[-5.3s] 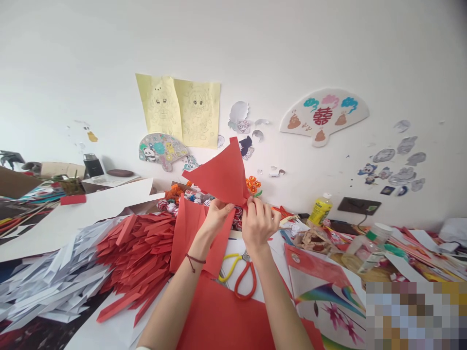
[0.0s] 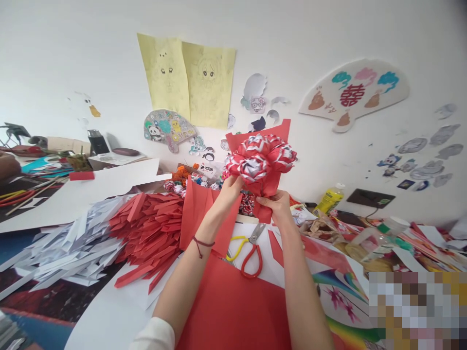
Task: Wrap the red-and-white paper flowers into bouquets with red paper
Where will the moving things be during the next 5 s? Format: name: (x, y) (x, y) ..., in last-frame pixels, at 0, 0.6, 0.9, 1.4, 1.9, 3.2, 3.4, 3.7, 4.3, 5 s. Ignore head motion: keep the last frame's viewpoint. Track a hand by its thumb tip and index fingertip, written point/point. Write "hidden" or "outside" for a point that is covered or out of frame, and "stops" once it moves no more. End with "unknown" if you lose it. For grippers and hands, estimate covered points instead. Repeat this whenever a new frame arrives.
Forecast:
red-and-white paper flower bouquet in red wrapping: (261, 167) (259, 161) (260, 169) (262, 178) (282, 166) (270, 161) (269, 160) (278, 158) (286, 159) (313, 222)
left hand: (245, 176)/(246, 180) (256, 179)/(251, 176) (255, 183)/(247, 189) (255, 193)/(252, 190) (255, 188)/(258, 187) (262, 197)/(271, 190) (260, 197)/(271, 192) (264, 195)/(269, 191) (268, 198)/(265, 190) (273, 254)/(274, 261)
right hand: (256, 199)/(258, 194) (248, 196)/(251, 191) (248, 195)/(251, 191) (253, 196)/(255, 197) (263, 189)/(266, 186) (258, 194)/(257, 190) (257, 193)/(259, 189) (261, 189)/(265, 185) (263, 186)/(266, 187) (275, 246)/(279, 246)

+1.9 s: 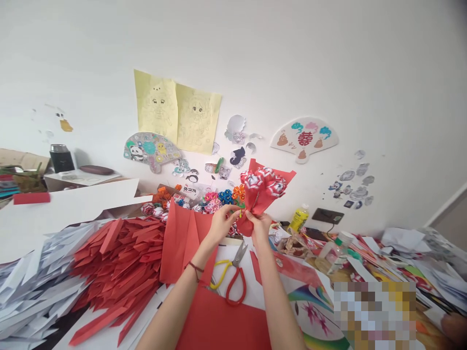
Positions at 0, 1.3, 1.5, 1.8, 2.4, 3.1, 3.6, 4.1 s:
red-and-white paper flower bouquet in red wrapping: (261, 192) (252, 189) (251, 188) (258, 186) (264, 187) (287, 240) (292, 269) (285, 245)
left hand: (239, 211)/(241, 210) (246, 220)/(253, 213) (245, 220)/(253, 215) (248, 218)/(252, 214) (251, 220)/(248, 213) (258, 274)/(259, 280) (260, 317)/(261, 330) (267, 292)/(269, 300)
right hand: (246, 212)/(249, 209) (243, 217)/(242, 214) (243, 217)/(243, 212) (245, 213)/(248, 208) (247, 209)/(249, 210) (259, 265)/(262, 265) (263, 309)/(265, 304) (288, 299)/(272, 287)

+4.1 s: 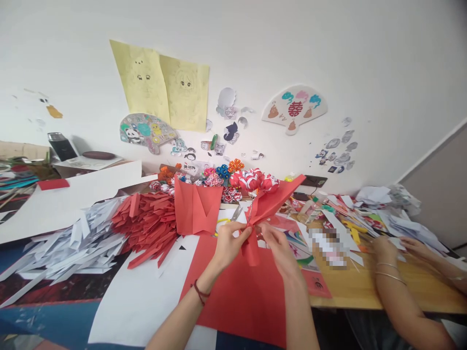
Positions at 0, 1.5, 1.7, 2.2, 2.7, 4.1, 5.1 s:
red-and-white paper flower bouquet in red wrapping: (264, 199) (246, 186) (257, 190) (273, 199) (260, 192) (252, 188) (254, 185)
left hand: (251, 227)/(252, 232) (245, 220)/(247, 230) (249, 225)/(248, 229) (251, 222)/(248, 230) (237, 210)/(238, 216) (231, 209)/(231, 216) (235, 202)/(234, 209)
right hand: (263, 229)/(255, 225) (260, 230)/(255, 224) (255, 227)/(251, 222) (250, 223)/(250, 216) (242, 206)/(242, 202) (242, 197)/(239, 189) (236, 206)/(239, 197)

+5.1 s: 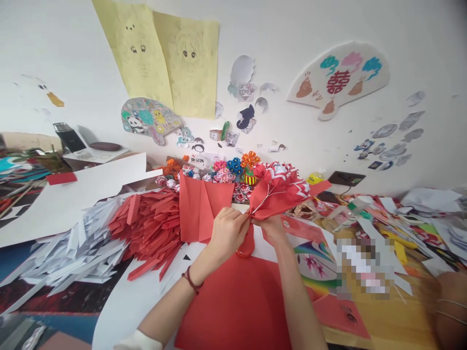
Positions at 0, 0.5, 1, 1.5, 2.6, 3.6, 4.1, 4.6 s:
red-and-white paper flower bouquet in red wrapping: (274, 193) (277, 190) (271, 194) (266, 195) (265, 198) (265, 203) (263, 208) (265, 207)
left hand: (248, 218)/(246, 225) (247, 216)/(245, 223) (243, 219)/(242, 227) (241, 221)/(240, 231) (242, 229)/(245, 228) (233, 242)/(234, 240) (230, 237)/(230, 237) (230, 238)/(232, 233)
right hand: (250, 220)/(253, 207) (249, 214)/(257, 203) (247, 217)/(249, 212) (246, 219)/(248, 208) (246, 227)/(247, 217) (244, 229)/(245, 216) unknown

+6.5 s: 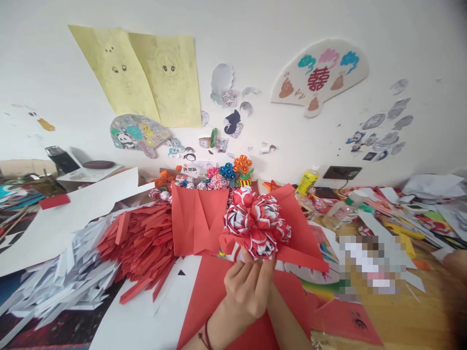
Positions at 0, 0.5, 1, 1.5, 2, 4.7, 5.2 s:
red-and-white paper flower bouquet in red wrapping: (261, 226) (257, 227) (259, 218) (261, 211) (258, 209) (245, 210) (249, 208)
left hand: (265, 268)/(271, 257) (266, 263)/(274, 254) (232, 258)/(235, 252) (221, 246)/(222, 241) (220, 243)/(224, 244) (215, 239)/(216, 237) (218, 240)/(221, 236)

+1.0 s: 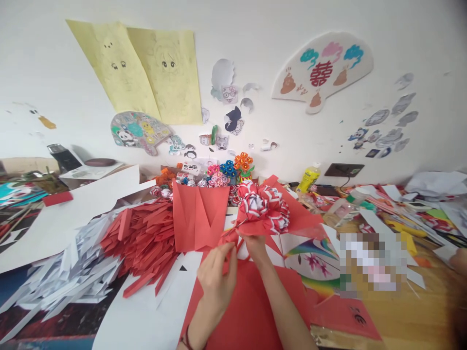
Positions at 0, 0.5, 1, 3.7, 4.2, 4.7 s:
red-and-white paper flower bouquet in red wrapping: (259, 215) (261, 208) (259, 206) (245, 207) (250, 206) (252, 206)
left hand: (232, 254)/(235, 248) (222, 242)/(222, 238) (220, 240)/(224, 240) (216, 236)/(217, 234) (218, 237)/(221, 233) (221, 238)/(222, 234)

